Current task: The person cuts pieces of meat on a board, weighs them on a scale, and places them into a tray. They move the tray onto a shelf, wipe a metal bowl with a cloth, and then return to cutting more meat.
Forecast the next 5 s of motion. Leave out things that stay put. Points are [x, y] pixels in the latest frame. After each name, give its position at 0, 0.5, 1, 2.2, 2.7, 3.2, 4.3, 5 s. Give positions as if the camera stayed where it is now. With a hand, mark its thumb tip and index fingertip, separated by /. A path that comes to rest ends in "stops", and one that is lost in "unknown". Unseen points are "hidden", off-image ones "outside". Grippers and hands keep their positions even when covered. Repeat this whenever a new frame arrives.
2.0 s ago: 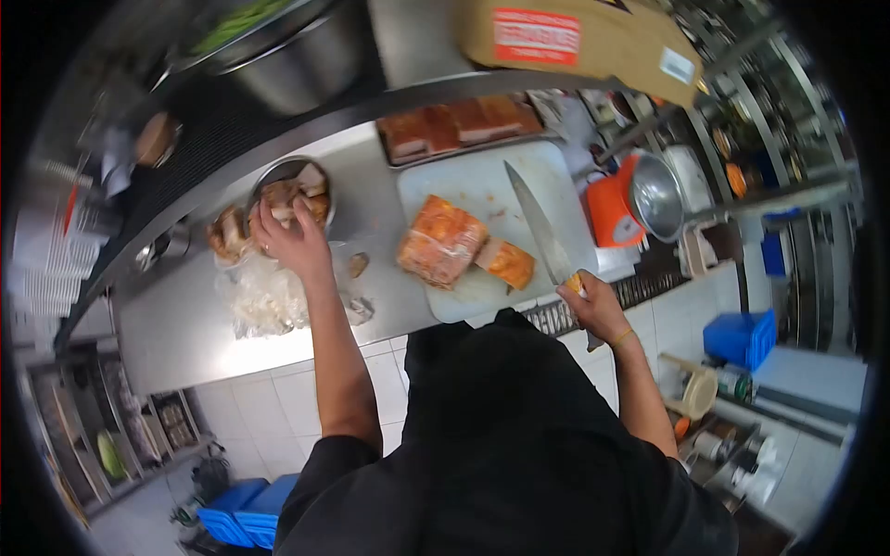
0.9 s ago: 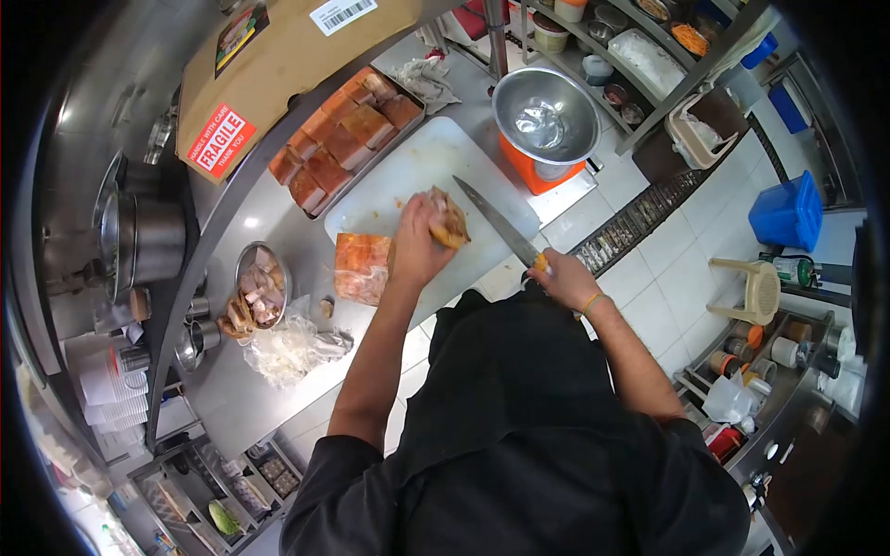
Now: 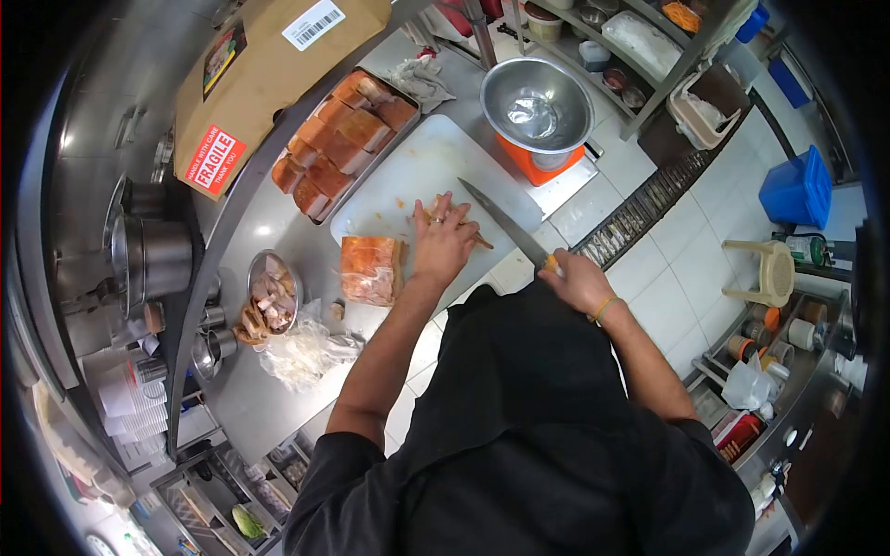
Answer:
large knife with yellow handle: [513, 231] [507, 230] [471, 227] [449, 206] [456, 209] [510, 196] [505, 182] [502, 186]
small pork belly piece: [453, 227] [442, 225] [442, 225] [448, 219] [452, 230] [445, 253] [445, 253] [451, 218]
large pork belly block: [371, 270] [371, 270] [371, 270] [371, 270] [371, 270] [371, 270] [386, 259] [368, 272]
left hand: [468, 242]/[474, 230] [309, 285]/[308, 279] [421, 257]/[392, 230] [462, 238]/[431, 198] [465, 250]/[431, 196] [478, 216]/[467, 188] [370, 271]/[360, 242] [441, 240]/[439, 200]
right hand: [542, 272]/[559, 267] [539, 272]/[556, 265] [516, 273]/[526, 260] [490, 247]/[492, 242] [495, 242]/[496, 237] [540, 255]/[548, 240] [535, 236]/[542, 222] [531, 234]/[543, 222]

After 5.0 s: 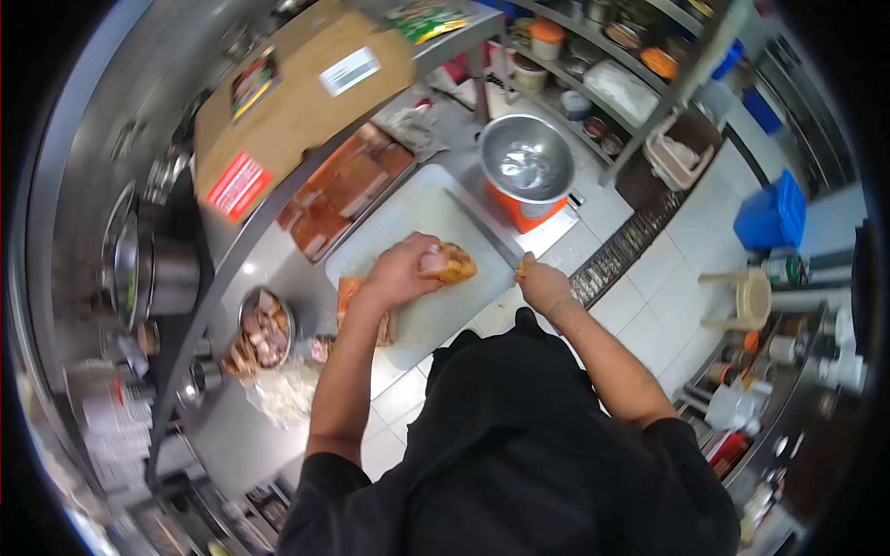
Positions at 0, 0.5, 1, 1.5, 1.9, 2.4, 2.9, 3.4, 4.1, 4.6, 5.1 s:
large knife with yellow handle: [492, 234] [499, 236] [503, 234] [503, 233] [495, 236] [493, 237] [500, 253] [488, 271] [478, 264] [476, 269] [460, 256]
small pork belly piece: [446, 263] [542, 148] [530, 159] [531, 154] [466, 194] [449, 258] [453, 273] [455, 272] [439, 275] [445, 270] [446, 271]
left hand: [439, 283]/[438, 245] [541, 171]/[533, 130] [536, 182]/[528, 138] [542, 175]/[524, 134] [481, 188]/[476, 180] [440, 238]/[453, 244] [467, 289]/[450, 249] [471, 282]/[451, 252] [449, 272]/[430, 253] [460, 277]/[440, 252] [461, 276]/[441, 251]
right hand: [519, 278]/[530, 267] [532, 276]/[531, 269] [536, 273]/[534, 270] [537, 274]/[534, 270] [528, 274]/[530, 267] [523, 276]/[531, 266] [528, 292]/[537, 282] [530, 313]/[538, 303] [533, 304]/[532, 297] [528, 312]/[529, 304] [500, 295]/[502, 290]

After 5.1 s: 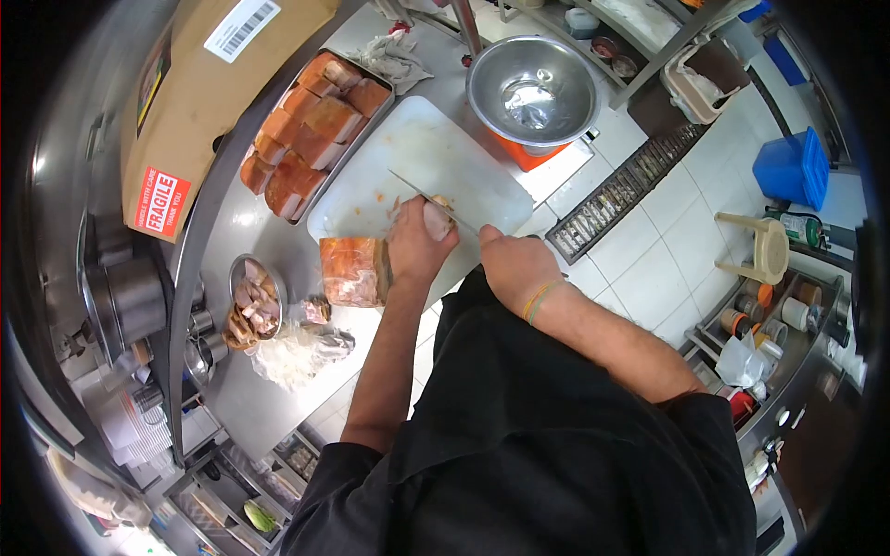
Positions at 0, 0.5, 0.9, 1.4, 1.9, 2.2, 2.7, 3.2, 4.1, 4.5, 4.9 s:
large knife with yellow handle: [448, 211] [451, 210] [455, 212] [460, 214] [509, 202] [510, 208] [504, 203] [498, 196] [502, 194] stops
small pork belly piece: [437, 221] [437, 219] [437, 219] [422, 218] [417, 234] [417, 234] [417, 234] [418, 226] [414, 196] [366, 76] [361, 81]
left hand: [453, 229]/[427, 201] [454, 229]/[429, 198] [456, 227]/[430, 197] [447, 225]/[414, 198] [460, 193]/[441, 164] [466, 190]/[456, 171] [242, 279]/[234, 285] [409, 244]/[384, 230] [422, 212]/[396, 177] [379, 67]/[334, 68] [363, 71]/[311, 76]
right hand: [499, 256]/[501, 250] [491, 252]/[495, 246] [500, 261]/[503, 252] [515, 260]/[515, 251] [548, 258]/[556, 246] [545, 263]/[554, 250] [545, 256]/[555, 243] stops

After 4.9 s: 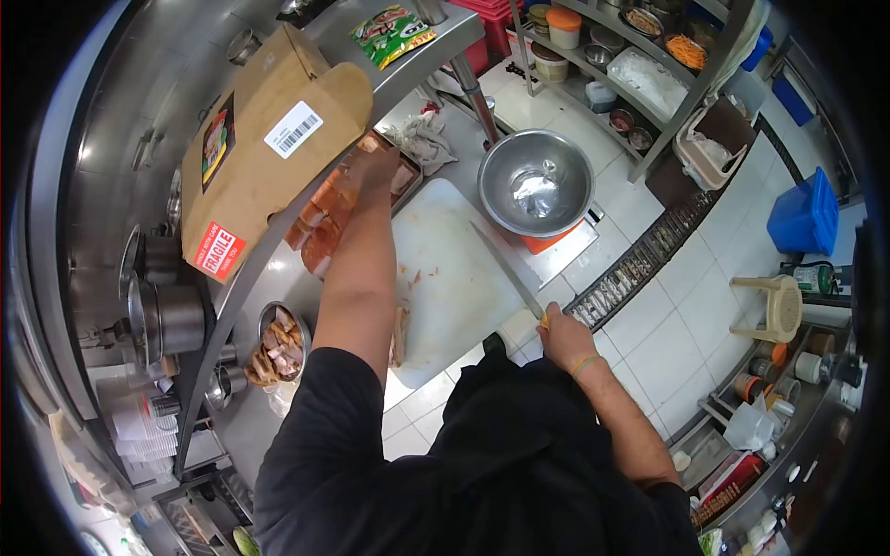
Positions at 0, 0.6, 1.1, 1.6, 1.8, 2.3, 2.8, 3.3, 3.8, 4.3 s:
large knife with yellow handle: [513, 277] [512, 275] [503, 270] [444, 298] [405, 319] [399, 333] [394, 336] [390, 337] [388, 335] [377, 322]
large pork belly block: [398, 335] [398, 335] [377, 328] [402, 307] stops
left hand: [395, 151]/[350, 150] [395, 211]/[352, 195] [381, 352]/[340, 333] [416, 340]/[356, 304] [406, 349]/[354, 317] [413, 348]/[364, 317] stops
right hand: [542, 330]/[554, 318] [541, 328]/[555, 315] [533, 318]/[548, 302] [483, 341]/[496, 323] [451, 356]/[463, 340] [442, 364]/[449, 347] [437, 367]/[444, 352] [431, 370]/[439, 359] [429, 375]/[436, 358] [410, 349]/[416, 334]

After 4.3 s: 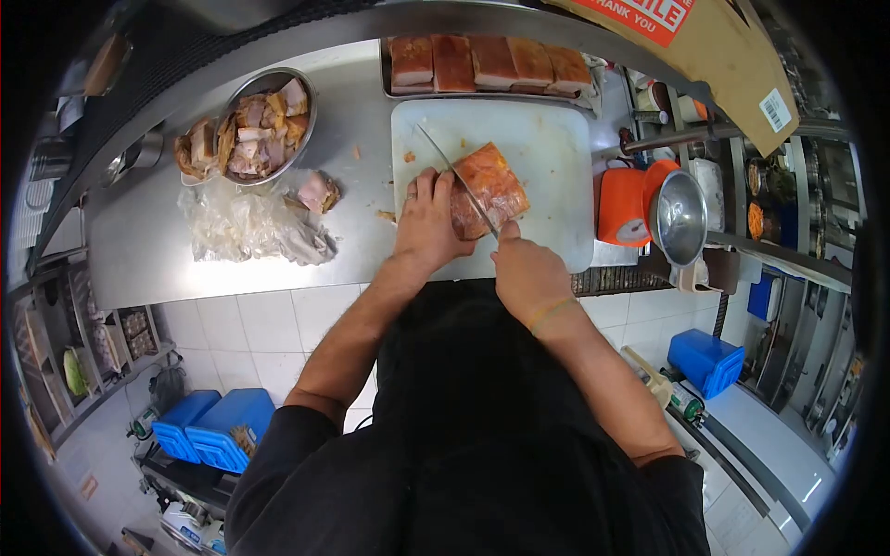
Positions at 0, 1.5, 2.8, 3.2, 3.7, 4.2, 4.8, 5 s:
large knife with yellow handle: [471, 195] [479, 204] [504, 247] [513, 254] [552, 260] [573, 301] [573, 244] [573, 243]
large pork belly block: [487, 190] [487, 190] [497, 194] [505, 192] [505, 192] [547, 183] [554, 188] [555, 184]
pink pork end strip: hidden hidden hidden [438, 208] [440, 216] [418, 205] stops
left hand: [469, 243]/[447, 172] [469, 242]/[456, 174] [476, 241]/[454, 176] [456, 253]/[417, 190] [459, 235]/[437, 180] [527, 192]/[552, 153] [535, 217]/[535, 154] [535, 212]/[530, 163]
right hand: [498, 255]/[514, 244] [513, 259]/[520, 250] [535, 307]/[541, 298] [536, 314]/[553, 304] [573, 317]/[588, 311] [578, 358]/[591, 356] [576, 306]/[589, 303] [578, 307]/[592, 304]

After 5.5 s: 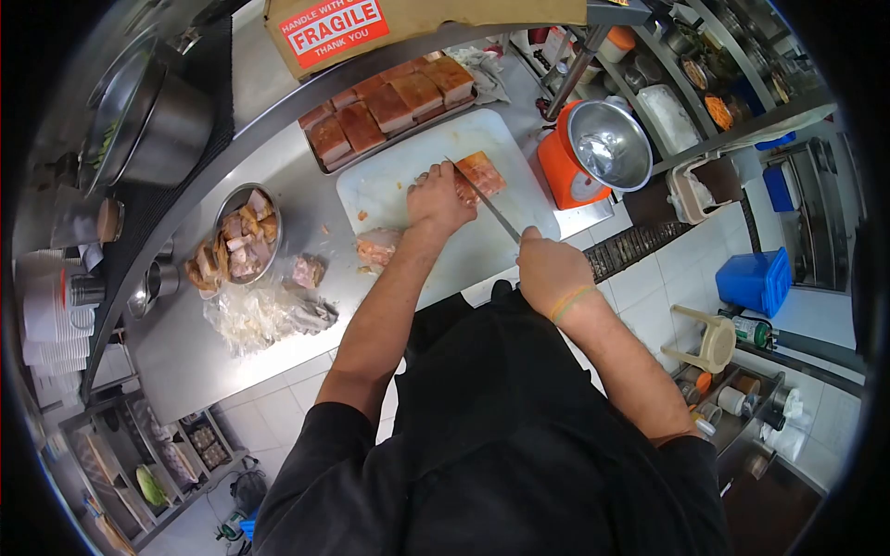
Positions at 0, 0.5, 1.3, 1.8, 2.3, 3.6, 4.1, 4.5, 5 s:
large knife with yellow handle: [494, 210] [473, 190] [481, 204] [480, 201] [490, 209] [499, 215] [519, 225] [507, 242] [516, 239]
square pork belly chunk: hidden hidden [455, 193] [427, 181] [375, 198] [606, 136] [617, 142] [618, 142] [613, 134]
left hand: [468, 210]/[449, 174] [470, 210]/[452, 175] [468, 211]/[441, 172] [442, 197]/[407, 161] [383, 174]/[349, 186] [622, 155]/[602, 108] [617, 166]/[605, 120] [622, 168]/[616, 113] [624, 144]/[606, 97]
right hand: [535, 261]/[536, 251] [504, 234]/[510, 226] [508, 239]/[509, 235] [514, 246]/[515, 240] [532, 251]/[532, 247] [529, 254]/[528, 247] [543, 268]/[539, 258] [536, 287]/[531, 273] [543, 285]/[543, 274]

